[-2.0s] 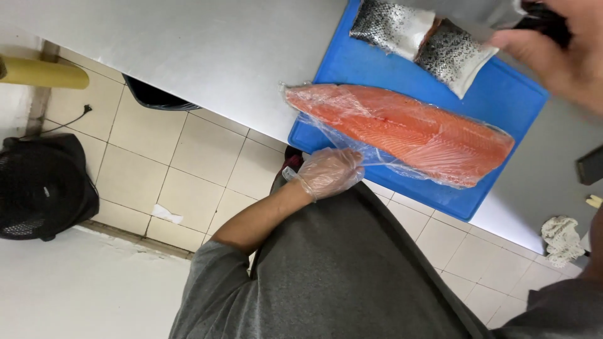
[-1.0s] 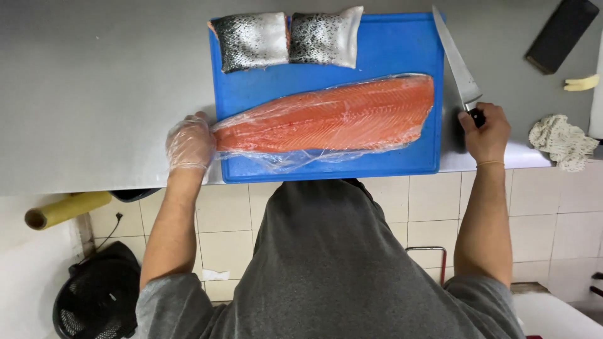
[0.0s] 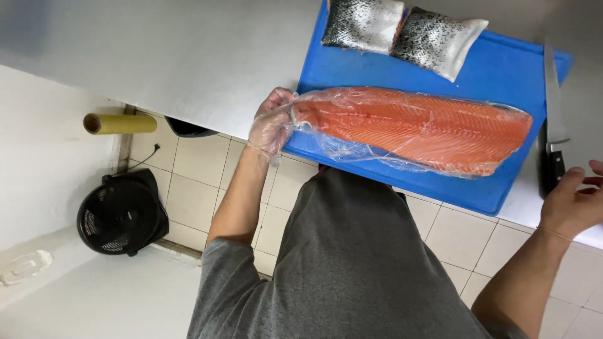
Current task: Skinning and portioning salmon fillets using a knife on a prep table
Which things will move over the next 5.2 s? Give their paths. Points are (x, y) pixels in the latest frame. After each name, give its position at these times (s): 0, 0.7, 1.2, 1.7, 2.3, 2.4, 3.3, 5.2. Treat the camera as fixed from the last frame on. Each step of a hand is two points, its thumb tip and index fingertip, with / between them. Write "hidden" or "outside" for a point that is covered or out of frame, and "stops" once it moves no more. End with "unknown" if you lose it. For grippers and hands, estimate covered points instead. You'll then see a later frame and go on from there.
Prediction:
long salmon fillet: (415, 128) (414, 126) (434, 125) (493, 132) outside outside outside (394, 116)
clear plastic wrap sheet: (377, 147) (372, 149) (370, 146) (393, 129) (437, 105) (432, 110) (478, 141) hidden
left hand: (296, 115)/(291, 102) (305, 109)/(294, 103) (369, 106)/(346, 93) (490, 67)/(473, 49) outside outside (388, 65)/(399, 26) (275, 104)/(271, 98)
right hand: (581, 171)/(590, 165) (450, 183)/(450, 178) (389, 166)/(408, 169) (431, 170)/(430, 175) (466, 195)/(464, 200) (469, 198)/(467, 203) (501, 211)/(502, 214) unknown

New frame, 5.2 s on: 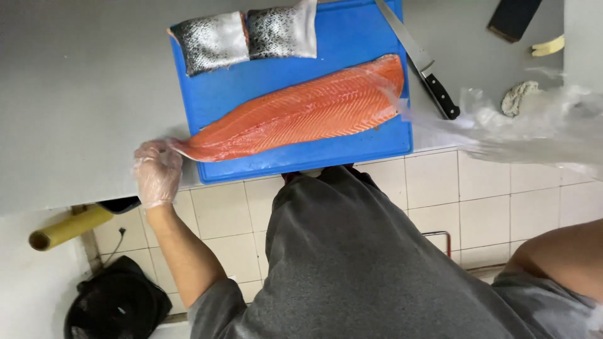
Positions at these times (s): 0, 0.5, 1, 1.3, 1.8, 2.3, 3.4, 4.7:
long salmon fillet: (297, 110) (288, 116) (277, 121) (277, 121) (277, 121) (277, 121) (277, 121) (308, 113)
black-handled knife: (420, 60) (420, 60) (420, 60) (420, 60) (420, 60) (420, 60) (420, 60) (410, 117)
clear plastic wrap sheet: hidden hidden (483, 161) (319, 142) (216, 210) (136, 205) (99, 211) hidden
left hand: (178, 151)/(171, 148) (364, 116)/(366, 77) (320, 114)/(351, 107) (250, 146)/(296, 117) (170, 253)/(181, 234) (119, 225)/(114, 224) outside (202, 161)/(196, 157)

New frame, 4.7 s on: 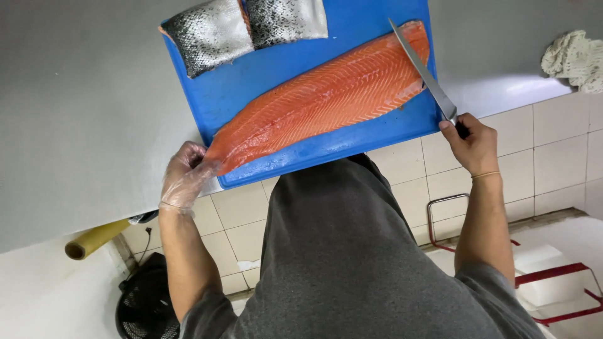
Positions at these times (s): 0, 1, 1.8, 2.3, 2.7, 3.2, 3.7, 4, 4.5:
black-handled knife: (433, 87) (426, 44) (411, 45) (404, 48) (407, 45) (411, 41) (426, 38) (414, 46) (418, 42)
left hand: (215, 165)/(207, 161) (347, 113)/(338, 99) (414, 85)/(400, 62) (415, 84)/(403, 65) (416, 80)/(406, 60) (418, 78)/(408, 55) stops
right hand: (443, 123)/(457, 135) (449, 67)/(467, 65) (433, 62)/(454, 56) (426, 67)/(449, 62) (430, 64)/(452, 59) (436, 59)/(459, 56) (453, 55)/(474, 52) (440, 63)/(460, 61) (444, 57)/(465, 55)

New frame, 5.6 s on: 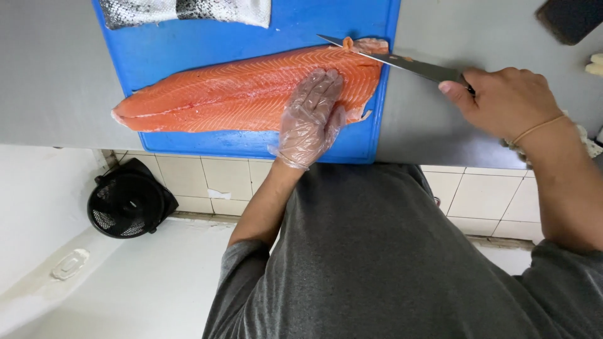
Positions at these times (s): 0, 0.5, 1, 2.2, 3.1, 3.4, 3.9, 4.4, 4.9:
black-handled knife: (410, 65) (445, 89) (454, 103) (421, 71) (463, 100) (473, 118) (435, 100) (409, 71) (426, 56)
small salmon trimming: (363, 44) (363, 44) (375, 53) (375, 42) (366, 48) (373, 52) (396, 43) (399, 39) (233, 142)
left hand: (342, 104)/(341, 80) (339, 99)/(339, 79) (353, 44)/(351, 31) (373, 44)/(358, 34) (373, 43)/(370, 31) (361, 40)/(376, 35) (368, 40)/(374, 35) (373, 44)/(375, 37) (258, 95)/(249, 87)
right hand: (446, 86)/(480, 103) (472, 109)/(495, 124) (481, 125)/(489, 143) (449, 86)/(472, 110) (495, 126)/(517, 145) (501, 151)/(521, 169) (470, 134)/(490, 148) (435, 96)/(454, 111) (450, 100)/(457, 118)

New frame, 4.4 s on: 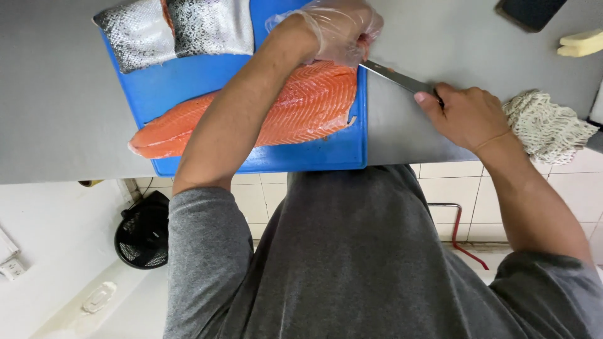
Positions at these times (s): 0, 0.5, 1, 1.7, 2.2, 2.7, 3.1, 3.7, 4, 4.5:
long salmon fillet: (273, 111) (273, 111) (273, 111) (273, 111) (262, 102) (263, 97) (189, 144) (151, 183) (274, 104) (292, 94)
black-handled knife: (396, 77) (408, 62) (308, 68) (252, 131) (260, 147) (282, 186) (259, 175) (341, 168) (346, 150) (359, 161)
small salmon trimming: (364, 43) (240, 99) (136, 218) hidden hidden hidden hidden hidden hidden hidden
left hand: (355, 56)/(355, 50) (247, 108)/(238, 102) (139, 215)/(141, 218) (119, 184)/(119, 184) (138, 146)/(127, 136) (150, 145)/(146, 128) (5, 226)/(23, 158) outside (137, 159)/(134, 142) (146, 136)/(152, 135)
right hand: (423, 97)/(446, 109) (437, 98)/(449, 115) (347, 111)/(360, 96) (268, 175)/(279, 174) (273, 188)/(276, 188) (296, 217)/(307, 221) (272, 203)/(286, 206) (333, 182)/(335, 195) (341, 174)/(351, 181) (350, 200)/(362, 202)

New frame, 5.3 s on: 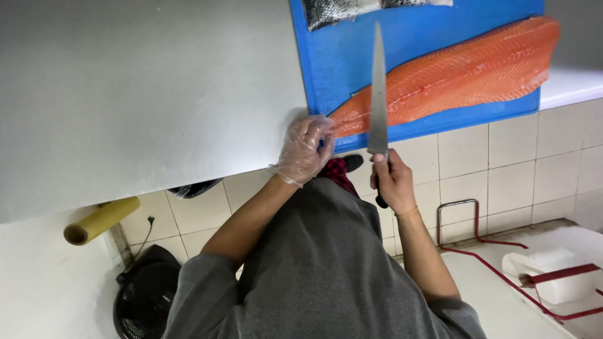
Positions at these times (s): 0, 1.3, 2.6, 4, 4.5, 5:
long salmon fillet: (443, 79) (440, 85) (417, 92) (414, 95) (418, 92) (422, 89)
black-handled knife: (378, 115) (341, 140) (351, 159) (356, 169) (364, 157) (373, 147)
left hand: (330, 135)/(332, 124) (335, 125)/(328, 130) (323, 149)/(329, 139) (336, 145)/(332, 138) (339, 147)/(332, 143) (342, 142)/(331, 139)
right hand: (382, 156)/(373, 161) (355, 181)/(356, 156) (359, 199)/(364, 210) (357, 198)/(367, 210) (365, 185)/(373, 200) (372, 177)/(380, 192)

